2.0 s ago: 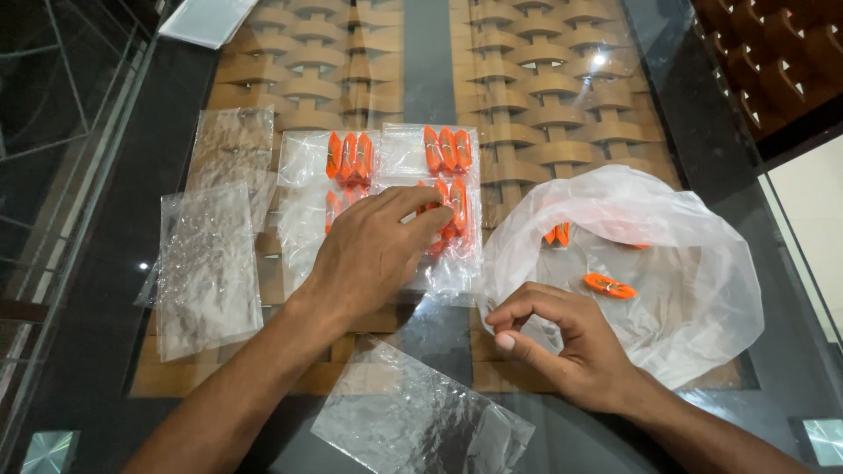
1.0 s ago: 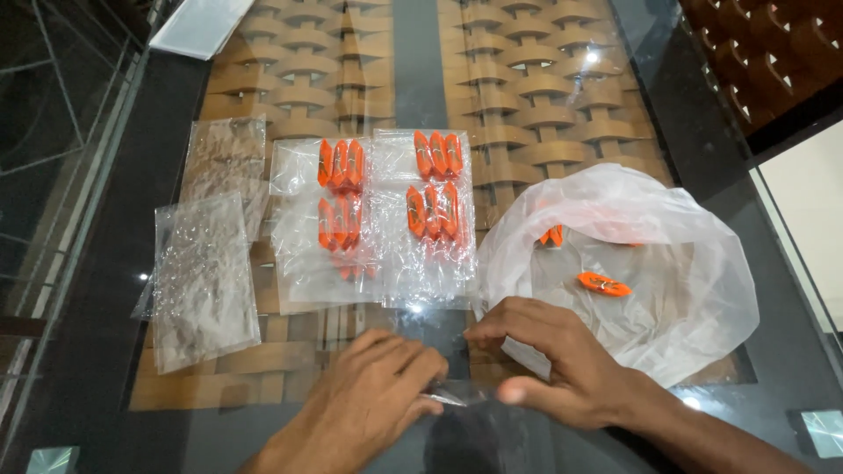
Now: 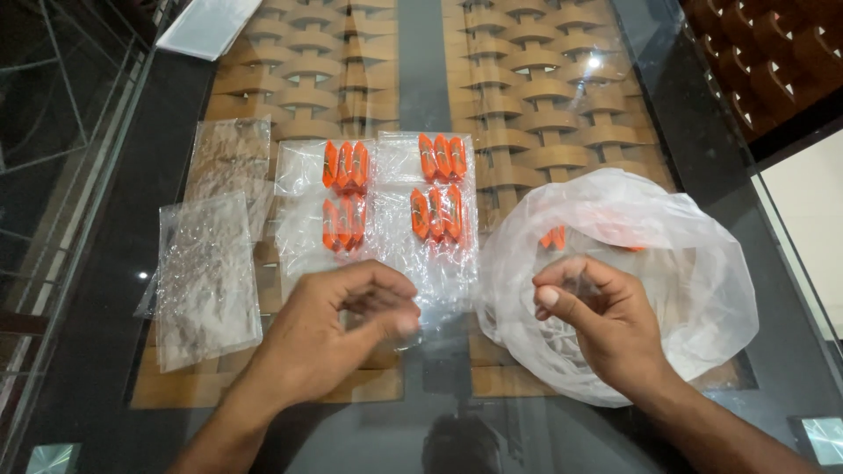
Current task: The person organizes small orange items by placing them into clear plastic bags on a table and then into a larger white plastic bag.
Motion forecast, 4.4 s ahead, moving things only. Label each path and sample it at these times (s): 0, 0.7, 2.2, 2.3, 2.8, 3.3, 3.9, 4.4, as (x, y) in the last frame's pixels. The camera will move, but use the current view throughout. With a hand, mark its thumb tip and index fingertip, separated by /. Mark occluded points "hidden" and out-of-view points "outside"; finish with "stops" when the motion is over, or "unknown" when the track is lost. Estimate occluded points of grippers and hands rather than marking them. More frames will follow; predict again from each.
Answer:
clear plastic bag: (474, 290) (469, 286) (421, 315) (420, 315) (422, 317) (410, 314) (418, 298) (414, 291)
small orange wrapped item: (606, 287) (606, 287) hidden hidden hidden (597, 287) (513, 317) (510, 320)
left hand: (417, 322)/(417, 302) (479, 367)/(448, 354) (444, 326)/(432, 325) (445, 327)/(435, 329) (437, 328)/(419, 316) (427, 318)/(412, 291) (429, 310)/(411, 291) (419, 294)/(399, 291)
right hand: (542, 293)/(538, 289) (488, 363)/(496, 358) (597, 259)/(596, 285) (608, 269)/(595, 288) (578, 277)/(600, 269) (570, 302)/(563, 288) (528, 314)/(523, 314) (511, 334)/(511, 330)

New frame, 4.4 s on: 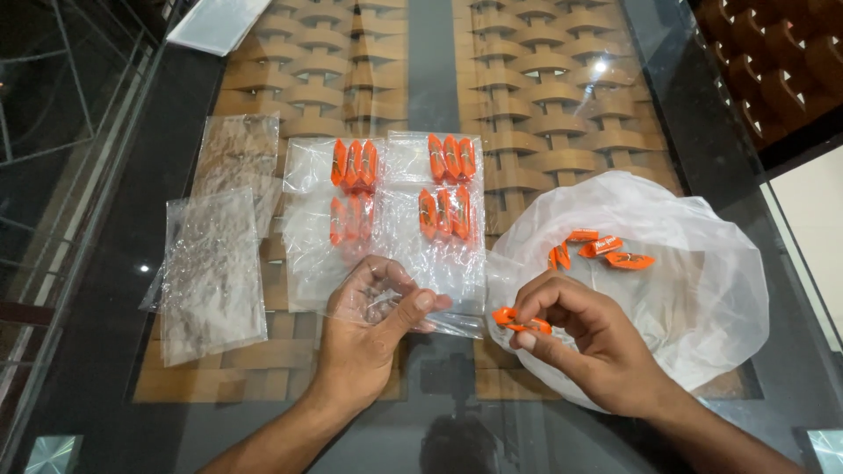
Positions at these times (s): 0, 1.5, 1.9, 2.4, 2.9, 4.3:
clear plastic bag: (424, 290) (421, 285) (429, 286) (453, 293) (452, 290) (476, 281)
small orange wrapped item: (520, 321) (516, 325) (514, 329) (485, 320) (460, 307) (470, 314)
left hand: (428, 293)/(408, 290) (421, 287)/(402, 286) (434, 292)/(414, 292) (462, 318)/(447, 297) (451, 313)/(428, 287) (450, 316)/(441, 261)
right hand: (519, 336)/(519, 331) (511, 340)/(518, 322) (509, 345)/(514, 328) (509, 341)/(500, 316) (511, 354)/(511, 320) (507, 348)/(492, 311)

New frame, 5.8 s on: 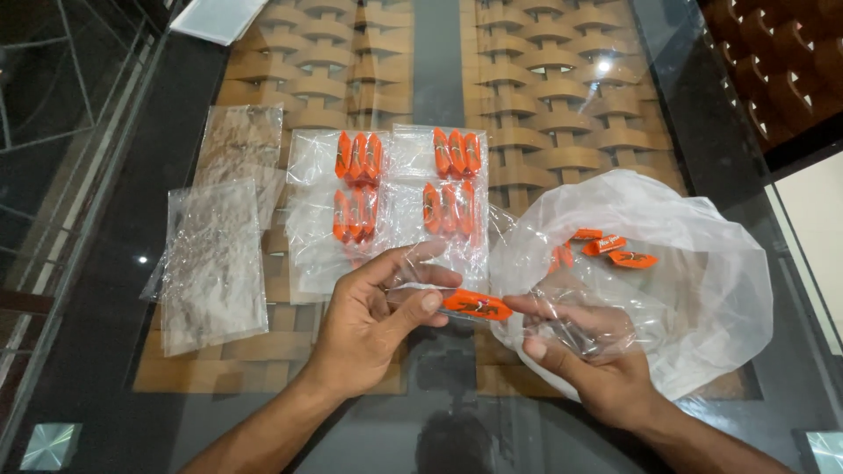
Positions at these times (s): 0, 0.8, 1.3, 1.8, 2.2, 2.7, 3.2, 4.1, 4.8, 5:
clear plastic bag: (507, 283) (506, 290) (526, 321) (432, 210) (463, 212) (494, 242) (514, 288) (471, 216) stops
small orange wrapped item: (477, 305) (459, 308) (445, 314) (346, 237) (381, 250) (401, 274) (411, 303) (381, 260) stops
left hand: (439, 297)/(442, 247) (457, 313)/(452, 263) (473, 334)/(471, 282) (346, 236)/(353, 224) (380, 256)/(385, 226) (400, 269)/(413, 264) (416, 301)/(426, 294) (383, 256)/(386, 241) stops
right hand: (529, 342)/(512, 303) (516, 345)/(500, 313) (515, 364)/(488, 323) (626, 253)/(631, 302) (574, 284)/(578, 248) (572, 295)/(557, 257) (588, 279)/(566, 268) (636, 264)/(643, 238) (625, 256)/(637, 239) (629, 262)/(640, 245)

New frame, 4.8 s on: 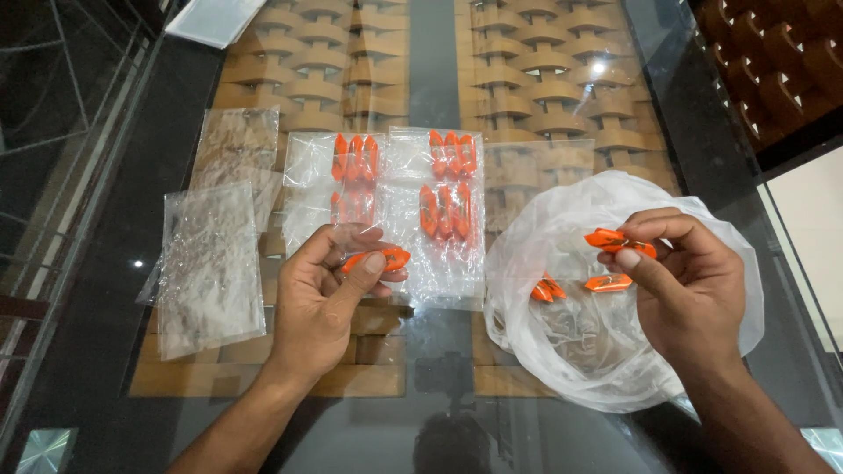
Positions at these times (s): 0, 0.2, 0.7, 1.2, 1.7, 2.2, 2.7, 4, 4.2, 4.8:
clear plastic bag: (468, 211) (468, 214) (476, 217) (476, 236) (489, 249) (514, 269) (509, 285) (499, 275) (481, 263) (482, 269)
small orange wrapped item: (377, 259) (377, 261) (381, 264) (388, 268) (382, 269) (409, 293) (421, 304) (409, 297) (397, 290) (394, 292)
small orange wrapped item: (620, 242) (622, 248) (612, 251) (572, 256) (529, 272) (483, 284) (462, 286) (411, 280) (395, 273) (393, 273)
left hand: (379, 256)/(378, 247) (381, 257)/(378, 245) (382, 261)/(380, 243) (392, 268)/(393, 251) (386, 268)/(392, 260) (420, 289)/(427, 269) (438, 306)/(444, 272) (417, 286)/(430, 264) (396, 271)/(412, 263) (400, 275)/(410, 263)
right hand: (619, 255)/(629, 238) (623, 261)/(633, 245) (621, 263)/(618, 242) (598, 259)/(598, 247) (587, 290)/(557, 274) (601, 385)/(521, 300) (569, 390)/(500, 300) (578, 292)/(560, 312) (609, 283)/(584, 308) (581, 292)/(591, 272)

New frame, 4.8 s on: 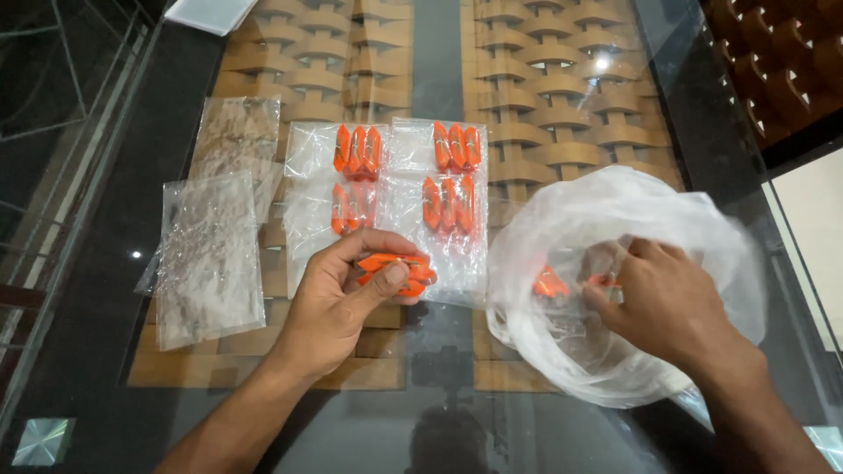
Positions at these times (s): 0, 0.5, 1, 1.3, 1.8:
clear plastic bag: (487, 263) (489, 270) (490, 274) (484, 271) (465, 243)
small orange wrapped item: (398, 286) (396, 288) (396, 289) (394, 287) (376, 271)
small orange wrapped item: (398, 266) (396, 268) (396, 269) (394, 269) (377, 253)
small orange wrapped item: (644, 260) (644, 260) (644, 260) (634, 272) (657, 247)
left hand: (404, 268)/(414, 256) (404, 267)/(415, 261) (407, 268)/(417, 263) (404, 266)/(415, 262) (387, 250)/(393, 242)
right hand: (585, 288)/(595, 268) (546, 314)/(533, 293) (630, 261)/(631, 251) (630, 280)/(614, 267) (643, 246)/(654, 224)

